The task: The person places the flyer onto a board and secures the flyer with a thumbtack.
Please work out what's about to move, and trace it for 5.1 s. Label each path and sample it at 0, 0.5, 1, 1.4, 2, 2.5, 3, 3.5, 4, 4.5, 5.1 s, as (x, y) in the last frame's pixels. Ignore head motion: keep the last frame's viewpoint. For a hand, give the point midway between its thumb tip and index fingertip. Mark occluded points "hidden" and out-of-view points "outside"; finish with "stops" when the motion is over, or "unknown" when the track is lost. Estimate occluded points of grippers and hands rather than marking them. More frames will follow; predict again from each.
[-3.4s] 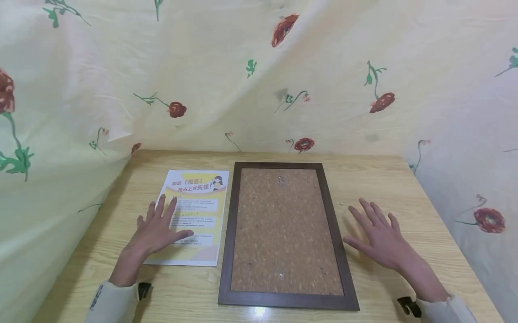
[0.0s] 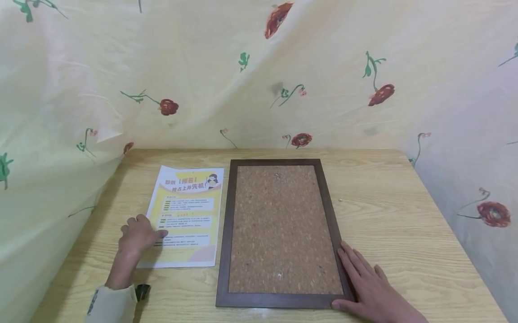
yellow and white paper flyer: (185, 214) (186, 215) (182, 214) (178, 211) (175, 209) (173, 205) (177, 201) (186, 201) (199, 204) (210, 207) (226, 211)
left hand: (163, 229) (153, 227) (152, 229) (150, 228) (146, 225) (143, 222) (146, 221) (155, 222) (169, 222) (181, 225) (197, 229)

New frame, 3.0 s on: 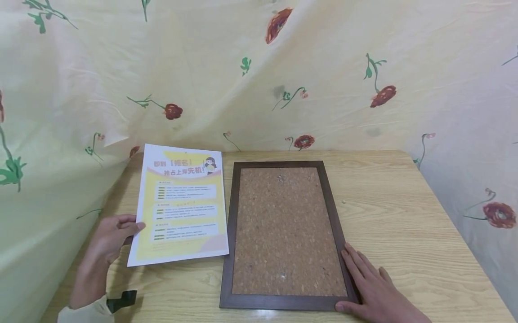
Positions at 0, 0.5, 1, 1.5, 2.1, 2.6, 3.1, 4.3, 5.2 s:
yellow and white paper flyer: (181, 203) (190, 203) (203, 206) (214, 209) (230, 213) (239, 214) (249, 215) (274, 219) (284, 222)
left hand: (151, 223) (160, 224) (174, 224) (185, 227) (201, 231) (210, 232) (220, 233) (246, 234) (256, 234)

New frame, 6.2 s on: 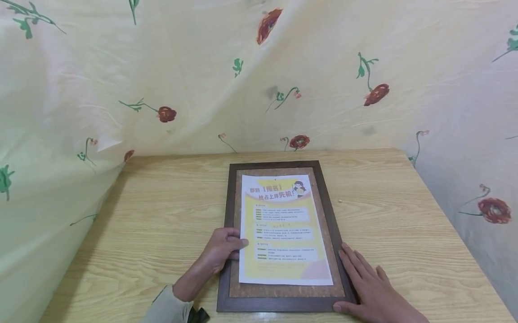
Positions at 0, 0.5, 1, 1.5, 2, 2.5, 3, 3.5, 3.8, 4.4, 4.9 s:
left hand: (256, 239) (256, 238) (252, 239) (246, 238) (237, 232) (233, 232) (244, 251) (250, 260) (251, 264) (251, 267) (251, 269)

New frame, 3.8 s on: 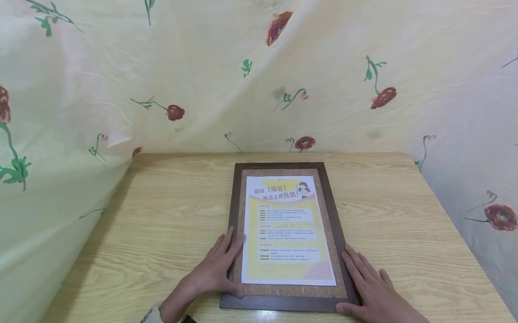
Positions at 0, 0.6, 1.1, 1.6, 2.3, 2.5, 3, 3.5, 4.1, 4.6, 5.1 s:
right hand: (346, 277) (347, 277) (347, 277) (362, 232) (359, 204) (358, 201) (354, 198) (352, 198) (352, 202) stops

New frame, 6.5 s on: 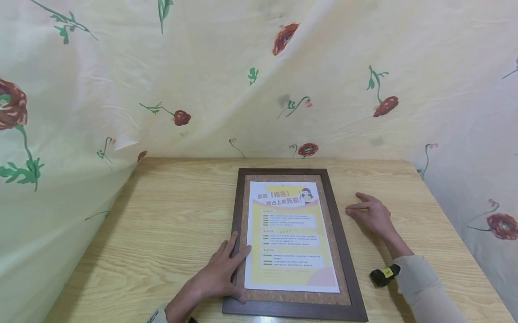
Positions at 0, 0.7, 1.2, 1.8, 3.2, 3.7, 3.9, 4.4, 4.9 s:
small thumbtack: (346, 209) (350, 207) (349, 202) (346, 204) (336, 191) (331, 188) (329, 186) (321, 181) (313, 178)
right hand: (357, 211) (359, 207) (359, 203) (355, 204) (345, 193) (341, 189) (339, 188) (331, 182) (322, 178)

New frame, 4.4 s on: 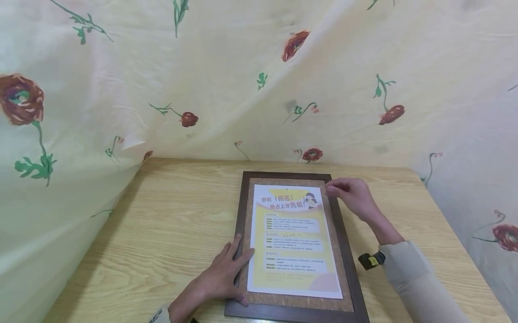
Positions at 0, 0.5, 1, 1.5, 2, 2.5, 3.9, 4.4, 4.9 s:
small thumbtack: (326, 186) (318, 182) (309, 179) (301, 179) (295, 181) (291, 184) (287, 187) stops
right hand: (335, 187) (327, 183) (319, 180) (311, 179) (305, 180) (298, 183) stops

